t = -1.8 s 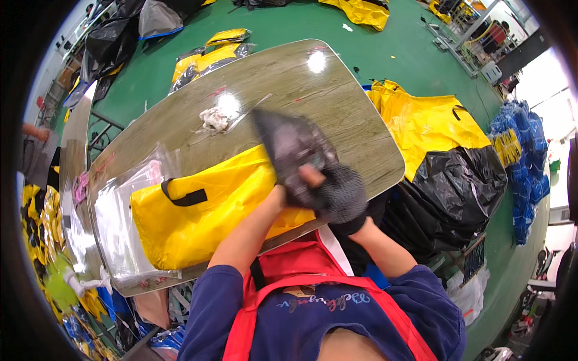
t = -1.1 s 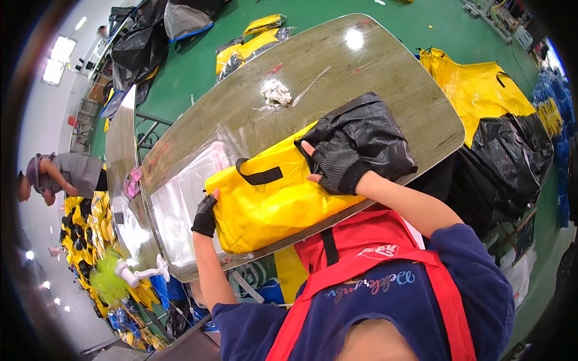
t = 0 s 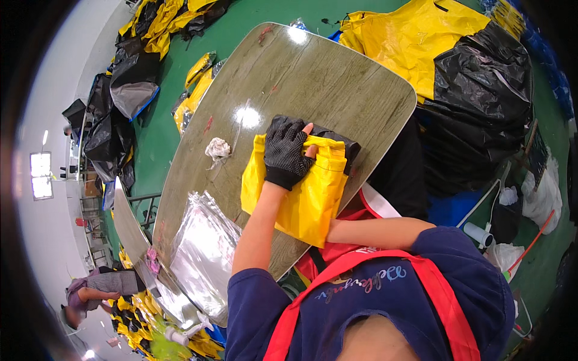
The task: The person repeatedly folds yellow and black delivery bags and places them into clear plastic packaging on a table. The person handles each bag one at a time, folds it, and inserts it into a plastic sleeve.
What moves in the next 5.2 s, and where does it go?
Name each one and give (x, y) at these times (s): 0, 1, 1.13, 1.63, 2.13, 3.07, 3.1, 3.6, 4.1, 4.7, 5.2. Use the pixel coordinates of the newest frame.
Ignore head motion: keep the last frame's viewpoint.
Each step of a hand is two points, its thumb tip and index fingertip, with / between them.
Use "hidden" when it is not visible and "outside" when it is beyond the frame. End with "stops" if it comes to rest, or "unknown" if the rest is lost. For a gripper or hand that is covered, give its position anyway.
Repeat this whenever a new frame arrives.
yellow and black delivery bag: (298, 185) (308, 199) (297, 131) (307, 127) (311, 119) (298, 252) (297, 254) (303, 249) (301, 251) (299, 245) (312, 229)
clear plastic sleeve: hidden hidden hidden (217, 269) (210, 266) (209, 224) (210, 222) (223, 201) (239, 200) (236, 221) (260, 209)
left hand: (312, 147)/(310, 125) (258, 157)/(287, 153) (249, 171)/(261, 156) (227, 155)/(219, 158) (252, 226)/(241, 214) (268, 241)/(258, 224) (270, 242)/(258, 226) (256, 252)/(248, 240) (260, 269)/(256, 248) (298, 284)/(281, 258) (281, 257)/(283, 248)
right hand: (304, 240)/(291, 226) (352, 159)/(341, 149) (348, 129)/(342, 115) (344, 124)/(336, 110) (358, 119)/(346, 107) (287, 189)/(290, 181) (267, 173)/(278, 171) (296, 192)/(297, 190) (318, 191)/(323, 189) (324, 230)/(304, 191) (335, 174)/(337, 177)

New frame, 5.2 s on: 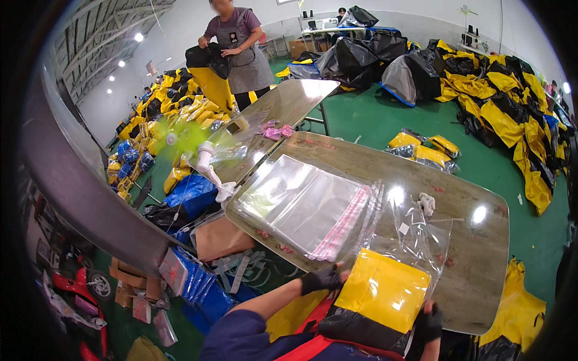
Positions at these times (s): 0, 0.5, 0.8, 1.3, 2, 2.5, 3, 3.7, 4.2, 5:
yellow and black delivery bag: (377, 301) (383, 295) (392, 303) (387, 308) (380, 303) (401, 247) (404, 267) (456, 244) (456, 226) (428, 266)
clear plastic sleeve: (402, 257) (397, 270) (410, 270) (406, 277) (400, 274) (410, 228) (413, 261) (446, 224) (452, 203) (428, 268)
left hand: (350, 281)/(351, 279) (339, 301)/(346, 284) (352, 320)/(360, 292) (355, 308)/(361, 299) (352, 283)/(363, 272) (361, 296)/(366, 289) (407, 290)/(428, 261) (421, 250)/(418, 230) (421, 294)/(424, 279) (413, 288)/(421, 254)
right hand: (428, 304)/(419, 306) (390, 345)/(403, 324) (418, 317)/(420, 308) (419, 315)/(421, 300) (392, 353)/(397, 327) (435, 330)/(444, 292) (408, 308)/(451, 269) (473, 296)/(475, 271) (468, 288)/(471, 267) (442, 305)/(484, 274)

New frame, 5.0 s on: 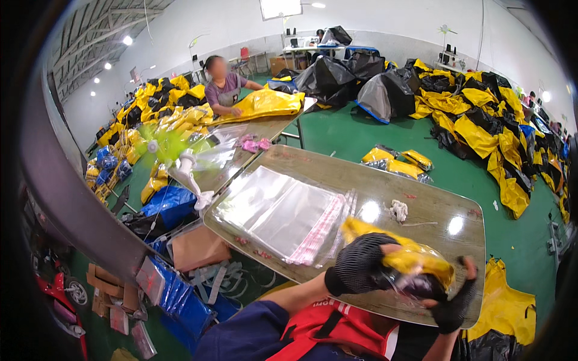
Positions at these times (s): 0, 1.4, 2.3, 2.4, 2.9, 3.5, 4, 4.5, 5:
yellow and black delivery bag: (406, 262) (350, 302) (357, 293) (356, 292) (357, 288) (363, 285) (355, 298) (406, 170) (425, 176)
yellow and black delivery bag: (503, 320) (503, 320) (503, 320) (503, 320) (503, 320) (503, 320) (503, 320) (500, 332) (512, 321)
clear plastic sleeve: (406, 262) (358, 284) (365, 278) (364, 278) (362, 278) (362, 285) (356, 295) (405, 170) (425, 176)
thin adhesive backing strip: hidden hidden (422, 212) (489, 197) (434, 210) (447, 228) stops
left hand: (394, 279)/(398, 244) (349, 210)/(356, 219) (348, 210)/(357, 214) (341, 209)/(352, 213) (344, 205)/(349, 210) (327, 243)/(332, 245) (346, 257)/(344, 235) (363, 181)/(368, 193) (378, 256)/(376, 270)
right hand: (425, 295)/(463, 262) (363, 257)/(374, 257) (403, 193)/(409, 190) (444, 190)/(451, 192) (436, 217)/(424, 227) (414, 281)/(410, 278) (404, 304)/(411, 290) (459, 338)/(465, 339) (490, 310)/(488, 310)

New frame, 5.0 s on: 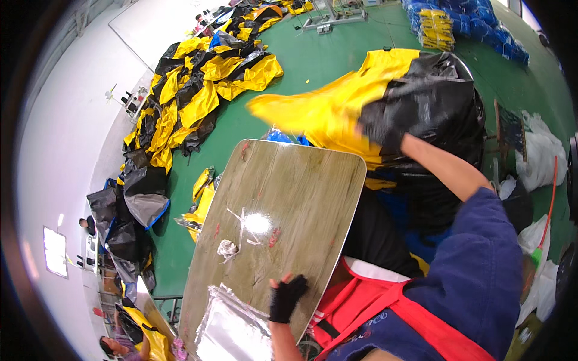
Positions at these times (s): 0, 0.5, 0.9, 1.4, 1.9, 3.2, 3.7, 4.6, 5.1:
yellow and black delivery bag: (375, 108) (354, 207) (281, 239) (272, 254) (293, 267) (299, 271) (315, 248) (284, 262) (290, 269)
left hand: (271, 280)/(291, 273) (263, 223)/(263, 230) (214, 313)/(210, 313) (322, 239)/(301, 219) (261, 312)/(244, 298) (285, 316)/(260, 301) (327, 253)/(305, 224) (262, 324)/(249, 312) (260, 342)/(256, 342)
right hand: (355, 136)/(356, 136) (344, 339)/(318, 338) (341, 171)/(333, 150) (229, 185)/(221, 185) (388, 190)/(379, 191) (359, 255)/(330, 236) (336, 199)/(325, 178) (299, 204)/(301, 199) (300, 208)/(296, 204)

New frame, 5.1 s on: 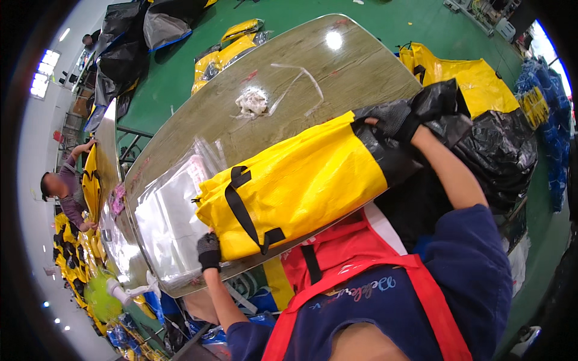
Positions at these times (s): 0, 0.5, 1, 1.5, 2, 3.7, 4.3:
yellow and black delivery bag: (321, 176) (335, 161) (342, 157) (295, 188) (285, 187) (363, 180) (363, 184)
left hand: (209, 234)/(202, 230) (294, 188)/(279, 158) (392, 147)/(385, 119) (356, 179)/(364, 152) (195, 207)/(203, 198) (360, 158)/(360, 130) (364, 147)/(371, 127)
right hand: (367, 121)/(360, 113) (431, 118)/(440, 114) (458, 124)/(463, 122) (351, 183)/(343, 156) (295, 190)/(304, 156) (373, 158)/(367, 131) (405, 194)/(397, 177)

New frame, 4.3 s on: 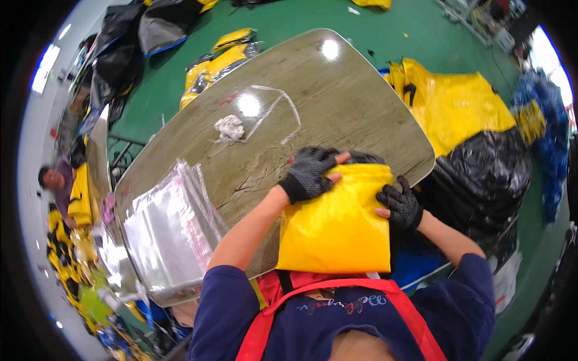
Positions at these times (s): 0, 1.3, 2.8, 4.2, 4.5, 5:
yellow and black delivery bag: (336, 215) (344, 150) (270, 263) (293, 256) (295, 252) (303, 255)
clear plastic sleeve: (172, 230) (163, 248) (185, 218) (238, 197) (259, 193) (286, 204)
left hand: (338, 178)/(346, 157) (214, 210)/(207, 194) (243, 259)/(224, 241) (262, 270)/(257, 252) (251, 271)/(250, 251) (259, 280)/(257, 247)
right hand: (380, 224)/(373, 208) (383, 162)/(378, 151) (262, 183)/(265, 183) (343, 236)/(347, 234) (325, 234)/(318, 219) (346, 282)/(353, 241)

